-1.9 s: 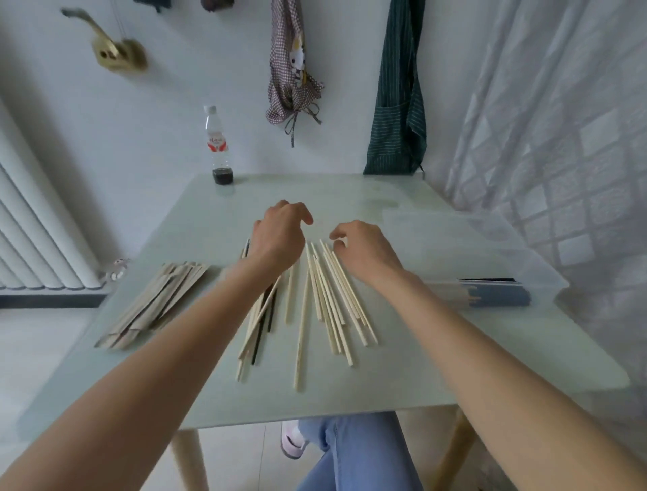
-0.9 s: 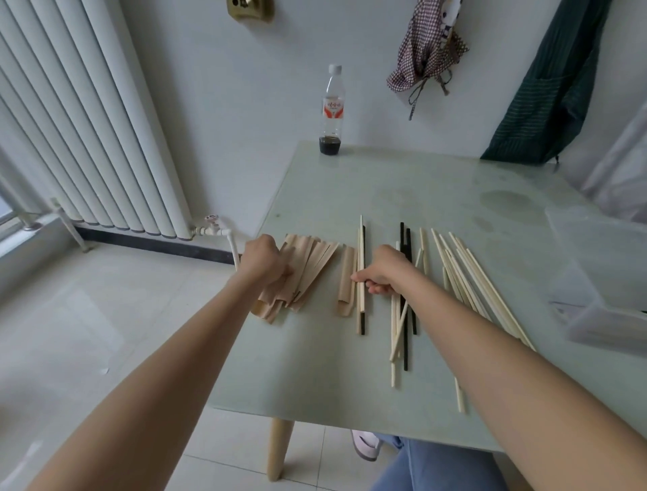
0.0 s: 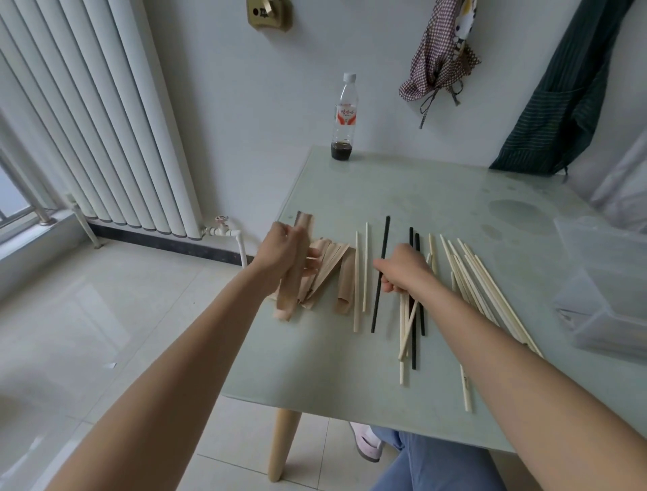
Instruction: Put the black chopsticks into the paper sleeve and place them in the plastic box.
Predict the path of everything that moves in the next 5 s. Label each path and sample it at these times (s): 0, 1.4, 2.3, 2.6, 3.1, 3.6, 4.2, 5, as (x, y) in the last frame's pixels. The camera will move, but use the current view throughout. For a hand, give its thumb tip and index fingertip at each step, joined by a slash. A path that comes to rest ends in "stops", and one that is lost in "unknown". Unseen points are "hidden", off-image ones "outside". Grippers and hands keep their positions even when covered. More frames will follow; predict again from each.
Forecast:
black chopstick: (381, 273) (525, 237) (463, 241) (433, 239) (393, 244) (393, 241) (405, 237) (423, 240)
black chopstick: (421, 286) (421, 286) (421, 286) (421, 286) (421, 286) (426, 289) (494, 231) (457, 229)
brown paper sleeve: (293, 265) (383, 223) (370, 220) (358, 221) (325, 232) (326, 232) (334, 233) (347, 228)
white chopstick: (414, 309) (414, 309) (414, 309) (414, 309) (414, 312) (444, 321) stops
left hand: (300, 226)/(300, 239) (406, 220)/(410, 228) (396, 218)/(386, 220) (395, 221)/(392, 227) (356, 228)/(359, 238) (357, 227)/(359, 234) (368, 228)/(371, 233) (380, 226)/(385, 232)
right hand: (382, 265)/(386, 275) (480, 233)/(480, 234) (463, 229)/(458, 238) (445, 231)/(443, 240) (426, 272)/(417, 280) (426, 295)/(430, 299) (458, 232)/(460, 235) (456, 226)/(459, 238)

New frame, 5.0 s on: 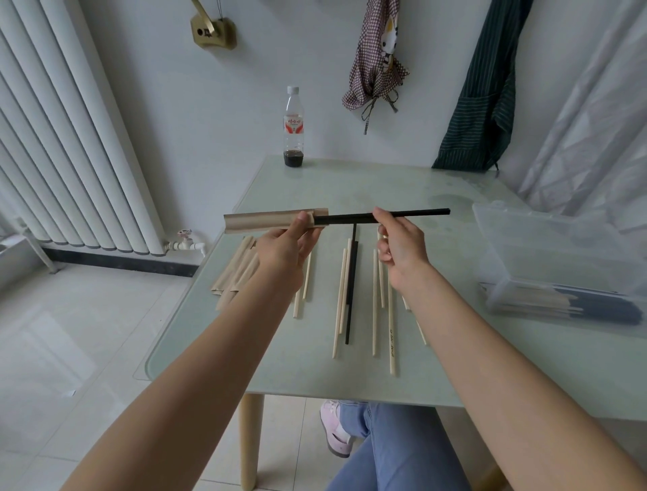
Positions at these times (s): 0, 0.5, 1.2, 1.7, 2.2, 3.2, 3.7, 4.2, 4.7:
black chopstick: (334, 222) (341, 221) (420, 226) (519, 245) (597, 273) hidden hidden hidden hidden
black chopstick: (374, 215) (372, 216) (432, 224) (536, 243) (615, 271) hidden hidden hidden hidden
black chopstick: (351, 293) (351, 293) (351, 293) (351, 293) (351, 293) (351, 293) (351, 292) (348, 292) (359, 250)
brown paper sleeve: (276, 220) (279, 218) (356, 219) (466, 229) (544, 263) hidden hidden hidden hidden
left hand: (306, 216)/(312, 222) (313, 214)/(317, 220) (394, 219)/(394, 224) (508, 232)/(508, 238) (562, 267)/(542, 251) (393, 237)/(393, 230) (269, 261)/(276, 260) (264, 258)/(270, 257) (268, 256)/(275, 261)
right hand: (373, 212)/(375, 222) (408, 213)/(403, 213) (489, 223)/(470, 224) (560, 248)/(539, 242) (619, 283)/(599, 281) (442, 244)/(428, 246) (346, 281)/(357, 281) (345, 285)/(353, 283) (361, 237)/(363, 249)

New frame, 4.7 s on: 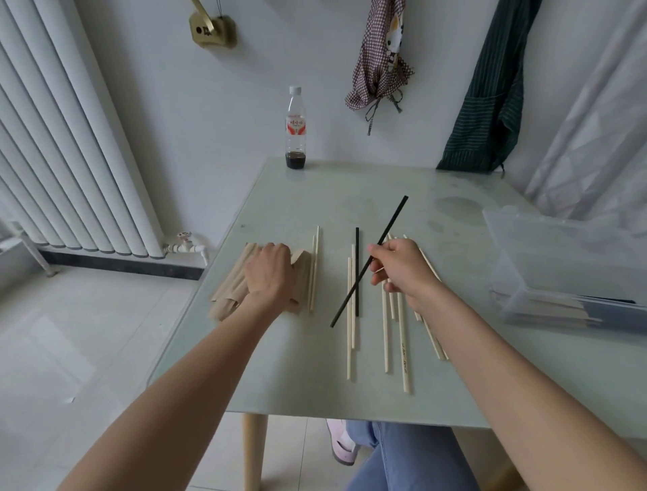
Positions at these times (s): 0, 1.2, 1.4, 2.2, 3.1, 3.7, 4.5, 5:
black chopstick: (370, 261) (401, 232) (400, 234) (392, 243) (329, 239) (311, 240) (313, 239) (333, 237)
black chopstick: (357, 271) (357, 271) (357, 271) (357, 271) (357, 271) (357, 272) (384, 245) (419, 221)
brown paper sleeve: (265, 273) (283, 241) (279, 235) (282, 230) (263, 235) (250, 242) (250, 244) (276, 236)
left hand: (273, 265)/(280, 270) (272, 220)/(297, 213) (268, 217)/(293, 210) (317, 229)/(323, 231) (301, 233)/(306, 235) (288, 237)/(291, 240) (290, 238)/(294, 241) (317, 234)/(325, 235)
right hand: (370, 247)/(373, 260) (399, 226)/(395, 235) (390, 228)/(389, 237) (369, 234)/(369, 240) (351, 260)/(355, 255) (358, 268)/(362, 274) (368, 258)/(372, 272) (356, 221)/(356, 226)

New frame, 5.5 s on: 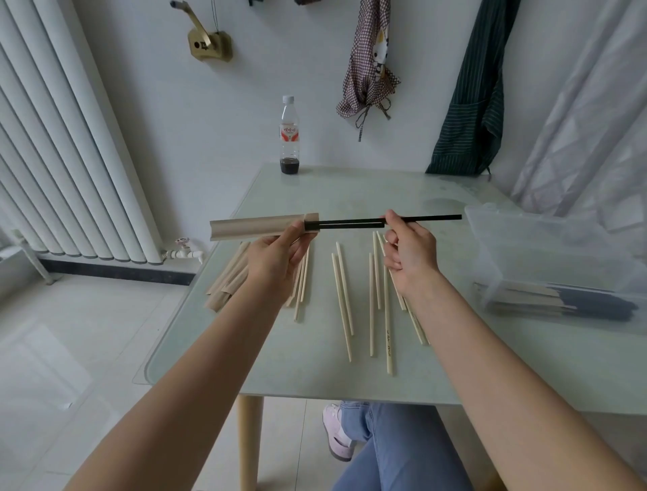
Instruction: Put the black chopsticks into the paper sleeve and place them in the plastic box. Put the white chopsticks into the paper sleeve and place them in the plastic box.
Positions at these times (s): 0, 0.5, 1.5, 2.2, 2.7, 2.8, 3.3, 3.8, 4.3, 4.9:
black chopstick: (330, 227) (340, 227) (400, 241) (579, 260) (567, 288) (562, 289) hidden hidden hidden hidden
black chopstick: (384, 220) (376, 223) (409, 238) (583, 257) (570, 286) (566, 289) hidden hidden hidden hidden
brown paper sleeve: (264, 227) (274, 225) (337, 234) (550, 247) (544, 282) (544, 288) hidden hidden hidden hidden
brown paper sleeve: hidden hidden hidden hidden hidden hidden hidden hidden (244, 265) (262, 235)
white chopstick: (305, 268) (305, 268) (305, 268) (305, 268) (305, 268) (305, 268) (305, 268) (305, 268) (311, 267) (322, 239)
left hand: (300, 224)/(308, 227) (312, 224)/(319, 228) (377, 237)/(382, 241) (543, 236)/(546, 218) (567, 280)/(525, 283) (567, 279)/(522, 288) (433, 228)/(433, 242) (268, 256)/(270, 246) (253, 258)/(254, 266) (255, 230)/(259, 234)
right hand: (386, 213)/(384, 223) (399, 216)/(386, 222) (460, 242)/(453, 250) (602, 269)/(585, 264) (585, 292)/(570, 286) (575, 285)/(570, 288) (479, 244)/(455, 240) (318, 265)/(324, 257) (316, 272)/(313, 275) (322, 245)/(319, 251)

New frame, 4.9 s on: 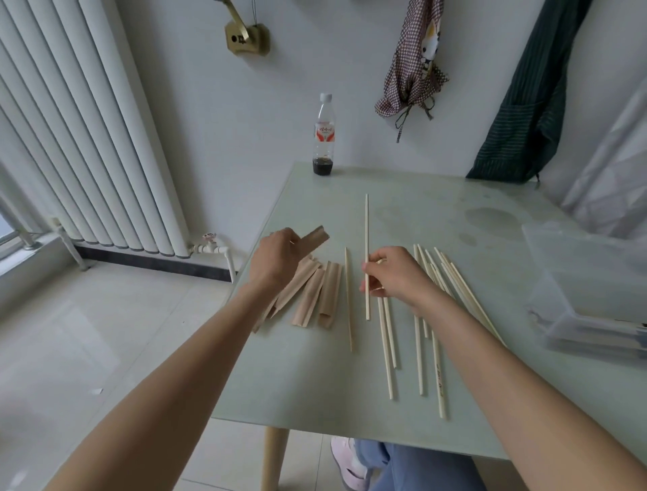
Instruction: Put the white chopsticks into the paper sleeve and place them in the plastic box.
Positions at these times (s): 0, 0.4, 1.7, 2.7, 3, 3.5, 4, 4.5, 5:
brown paper sleeve: (301, 248) (290, 243) (292, 222) (297, 227) (325, 232) (358, 239) (347, 241) (341, 232) (337, 237)
white chopstick: (367, 257) (350, 240) (355, 255) (355, 253) (373, 261) (407, 266) (396, 258) (393, 253) (388, 257)
white chopstick: hidden hidden hidden hidden hidden (487, 321) (461, 258) (451, 266) (466, 215)
left hand: (295, 242)/(298, 247) (287, 221)/(306, 223) (305, 223)/(316, 218) (314, 229)/(322, 234) (349, 239)/(357, 246) (379, 243)/(386, 252) (369, 241)/(377, 250) (364, 235)/(373, 243) (360, 239)/(368, 245)
right hand: (367, 264)/(363, 270) (373, 254)/(361, 269) (379, 260)/(376, 278) (372, 258)/(370, 269) (391, 253)/(383, 269) (464, 301)/(482, 299) (467, 261)/(459, 269) (440, 257)/(428, 258) (466, 222)/(460, 228)

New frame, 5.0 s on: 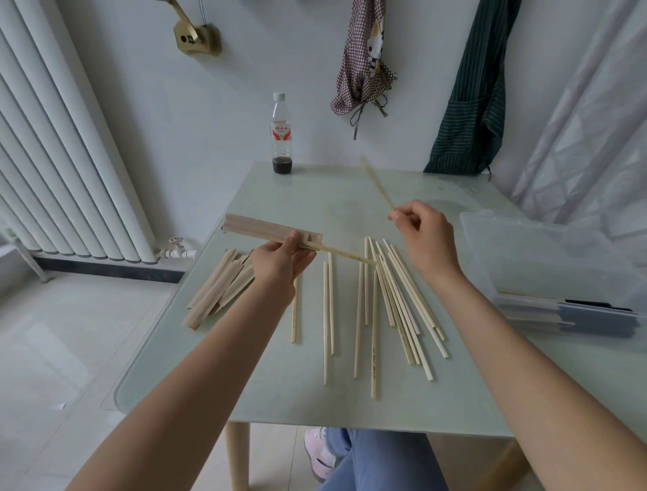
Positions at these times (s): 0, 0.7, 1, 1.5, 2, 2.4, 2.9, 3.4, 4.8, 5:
brown paper sleeve: (273, 232) (277, 232) (271, 230) (279, 233) (281, 232) (294, 235) (292, 239) (288, 240) (488, 251) (516, 261)
white chopstick: (323, 249) (330, 245) (327, 241) (335, 239) (336, 239) (348, 243) (346, 248) (343, 251) (555, 271) (584, 277)
white chopstick: (392, 206) (391, 224) (375, 230) (359, 235) (345, 235) (351, 239) (348, 244) (345, 247) (559, 268) (588, 274)
left hand: (297, 233)/(304, 239) (302, 231)/(309, 238) (299, 230)/(305, 234) (306, 229)/(312, 235) (308, 230)/(315, 235) (320, 234)/(327, 239) (319, 238)/(326, 243) (315, 241)/(322, 245) (473, 237)/(449, 233) (500, 251)/(495, 247)
right hand: (393, 212)/(388, 218) (401, 221)/(396, 226) (392, 225)/(389, 227) (396, 230)/(395, 229) (400, 231)/(388, 232) (407, 227)/(387, 232) (414, 296)/(427, 293) (408, 297)/(429, 297) (589, 278)/(580, 275) (617, 278)/(600, 285)

